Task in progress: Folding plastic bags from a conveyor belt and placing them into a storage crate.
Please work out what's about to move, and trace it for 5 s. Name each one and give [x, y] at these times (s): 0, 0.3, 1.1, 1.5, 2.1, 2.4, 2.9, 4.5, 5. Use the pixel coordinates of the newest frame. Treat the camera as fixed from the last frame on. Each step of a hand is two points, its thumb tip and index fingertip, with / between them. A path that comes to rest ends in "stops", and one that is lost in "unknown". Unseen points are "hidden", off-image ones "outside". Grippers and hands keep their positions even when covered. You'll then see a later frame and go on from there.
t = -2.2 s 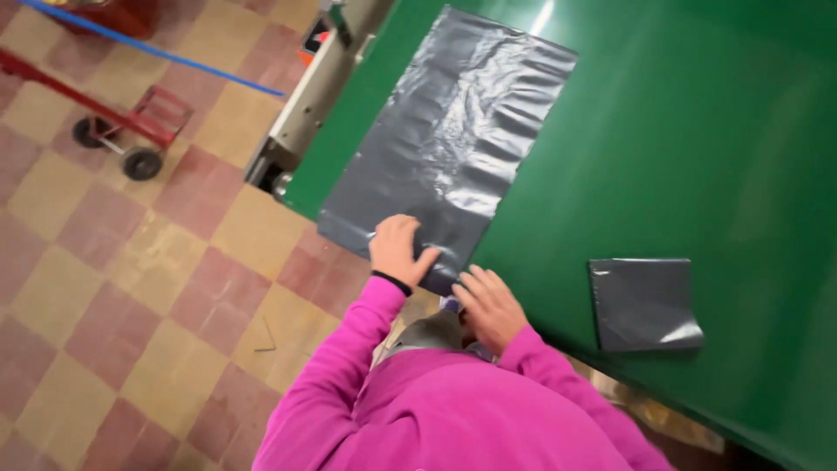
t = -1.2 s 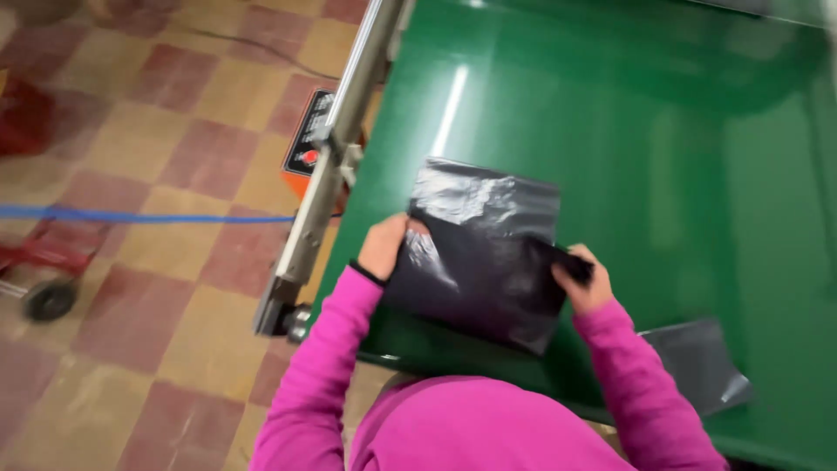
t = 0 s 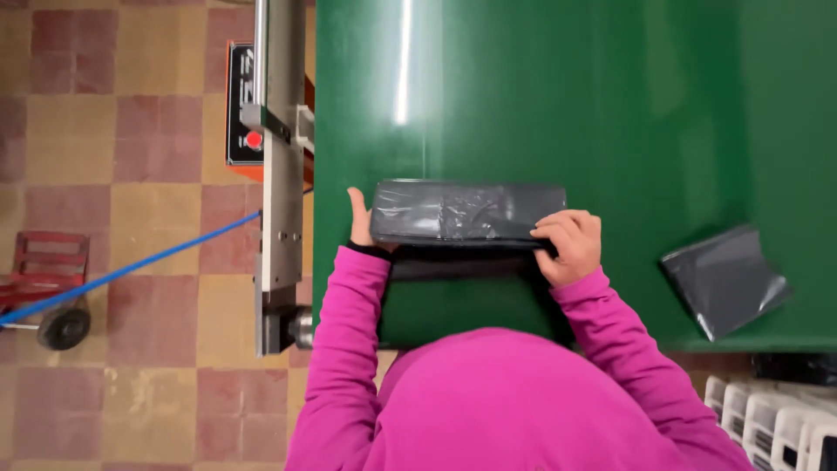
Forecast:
dark gray plastic bag: [468, 220] [467, 232] [498, 290] [513, 260] [684, 312] [716, 285] [737, 303] hidden hidden
left hand: [353, 190]/[409, 191] [391, 241]/[371, 213] [476, 356]/[473, 342] [474, 242]/[472, 253] [671, 303]/[669, 288] [717, 265]/[701, 247] [764, 291]/[767, 271] [781, 423]/[791, 407] [532, 374]/[527, 324]
right hand: [539, 240]/[535, 230] [535, 265]/[530, 257] [468, 348]/[452, 336] [534, 291]/[525, 279] [691, 326]/[733, 317] [752, 305]/[802, 301] [822, 342]/outside unknown

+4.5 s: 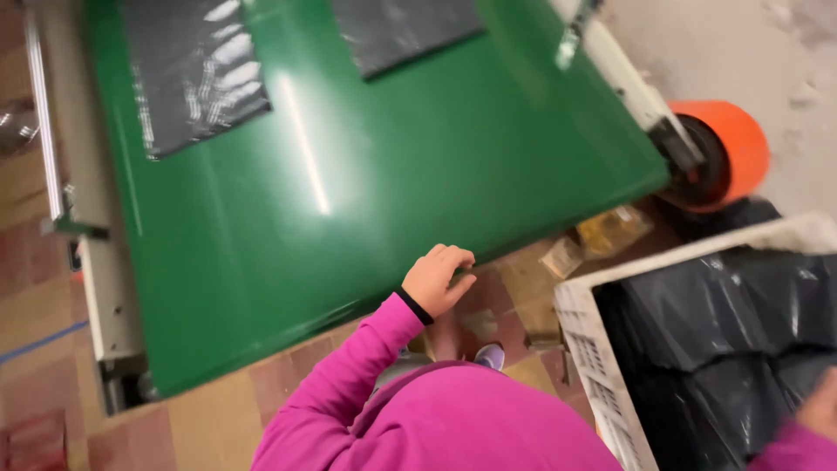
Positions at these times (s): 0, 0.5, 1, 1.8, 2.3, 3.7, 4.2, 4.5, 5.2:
dark gray plastic bag: [408, 29] [408, 29] [394, 148] [394, 107] [410, 142] [415, 160] [431, 168] [452, 178] [472, 189]
dark gray plastic bag: [196, 68] [196, 68] [196, 68] [196, 68] [196, 68] [196, 68] [196, 68] [196, 68] [116, 236]
left hand: [470, 279]/[469, 261] [300, 325]/[263, 277] [327, 290]/[326, 232] [367, 140]/[368, 137] [347, 140]/[345, 141] [379, 216]/[364, 192] [404, 230]/[398, 230] [420, 154]/[424, 183] [305, 340]/[272, 306]

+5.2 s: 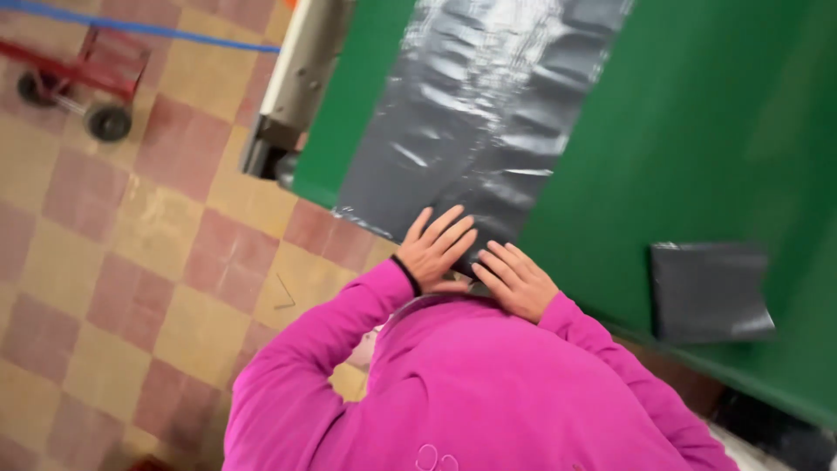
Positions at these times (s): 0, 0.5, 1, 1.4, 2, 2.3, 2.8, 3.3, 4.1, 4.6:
dark gray plastic bag: [477, 105] [466, 81] [529, 49] [520, 59] [525, 36] [507, 63] [538, 98] [521, 116] [689, 247] [680, 204]
left hand: [470, 278]/[472, 228] [365, 218]/[369, 196] outside outside outside outside [461, 121]/[464, 120] [519, 73]/[500, 65] [729, 221]/[715, 204] [709, 224]/[702, 197]
right hand: [497, 279]/[485, 260] [463, 253]/[460, 233] outside outside outside [539, 91]/[537, 77] [475, 141]/[475, 111] [527, 146]/[529, 139] [737, 280]/[780, 302] [728, 287]/[782, 299]

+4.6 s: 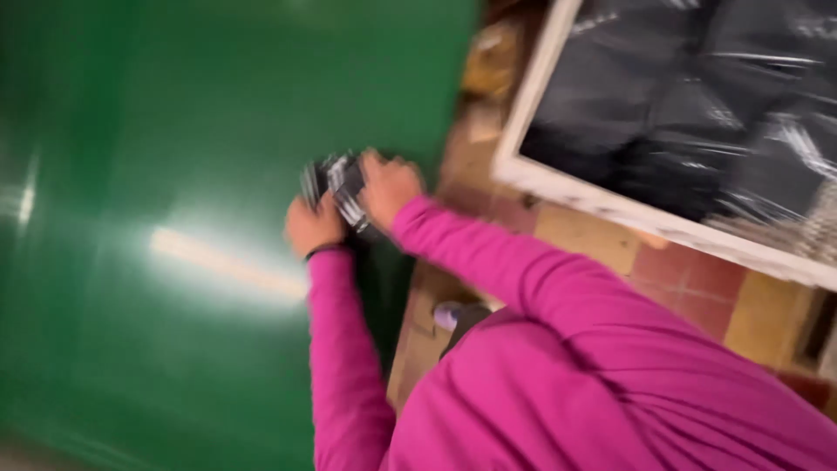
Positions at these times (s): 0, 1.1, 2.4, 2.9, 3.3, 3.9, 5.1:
dark gray plastic bag: [340, 190] [732, 122] hidden hidden hidden hidden hidden
dark gray plastic bag: hidden hidden [315, 135] [299, 205] [315, 177] [312, 180] [328, 189]
left hand: [331, 194]/[311, 201] [618, 199]/[628, 174] [386, 227]/[379, 210] [279, 279]/[281, 265] [229, 199]/[234, 202] [234, 200]/[219, 209] [332, 254]/[317, 247]
right hand: [364, 191]/[366, 151] [797, 116]/[812, 103] [456, 148]/[439, 145] [436, 135]/[419, 112] [316, 105]/[315, 84] [289, 113]/[266, 83] [366, 189]/[344, 183]

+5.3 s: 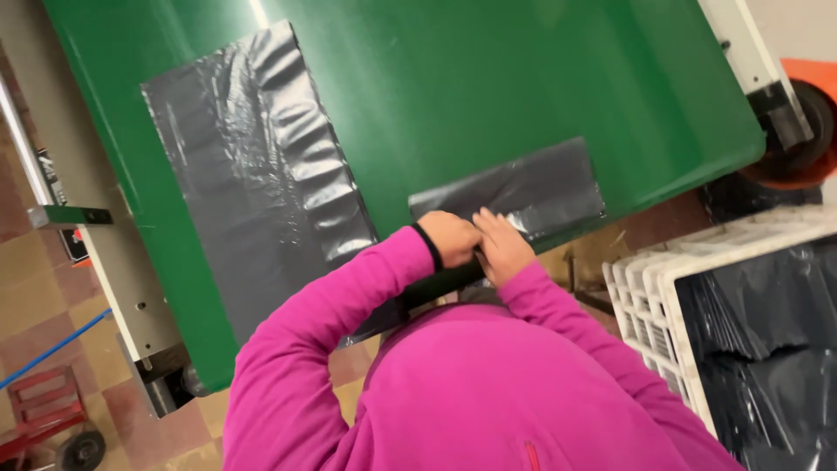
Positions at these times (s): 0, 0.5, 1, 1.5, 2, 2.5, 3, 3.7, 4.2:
dark gray plastic bag: [517, 196] [569, 218] [545, 221] stops
dark gray plastic bag: [262, 183] [262, 183] [262, 183] [282, 250] [305, 217] [310, 198] [308, 231] [290, 248] [349, 231]
left hand: [471, 246]/[465, 240] [537, 210]/[526, 204] [389, 335]/[363, 299] [274, 402]/[264, 382] [188, 204]/[191, 202] [206, 154]/[202, 155] [207, 220]/[258, 210] [244, 312]/[234, 301] [300, 219]/[310, 246]
right hand: [487, 256]/[476, 225] [585, 241]/[583, 229] [427, 342]/[416, 321] [357, 380]/[331, 361] [319, 161]/[320, 153] [298, 129]/[292, 109] [295, 195]/[288, 186] [334, 267]/[322, 259] [345, 288]/[333, 277]

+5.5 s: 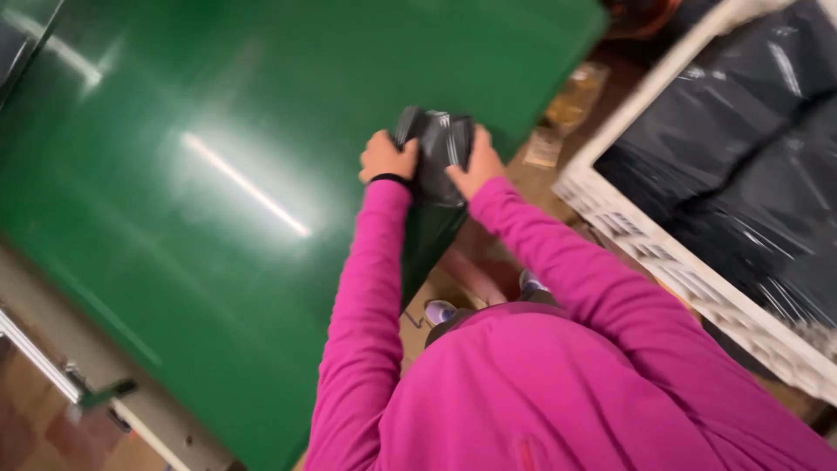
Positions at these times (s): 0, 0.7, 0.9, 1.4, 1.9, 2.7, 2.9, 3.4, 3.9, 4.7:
dark gray plastic bag: [435, 154] [784, 70] [795, 44] [767, 20] [754, 35] hidden hidden hidden hidden hidden
dark gray plastic bag: hidden hidden hidden hidden hidden [219, 179] [219, 179] [190, 221] [105, 125] [228, 26]
left hand: [412, 141]/[385, 137] [641, 167]/[649, 140] [651, 192]/[660, 170] [621, 205]/[624, 187] [565, 227]/[559, 214] [446, 210]/[407, 166] [437, 188]/[427, 168] [433, 221]/[437, 213] [273, 105]/[295, 103] [294, 107]/[285, 116]
right hand: [449, 165]/[478, 118] outside outside [761, 29]/outside [733, 41]/outside [501, 181]/[484, 175] [483, 178]/[471, 167] [555, 115]/[546, 115] [449, 41]/[450, 25] [375, 23]/outside

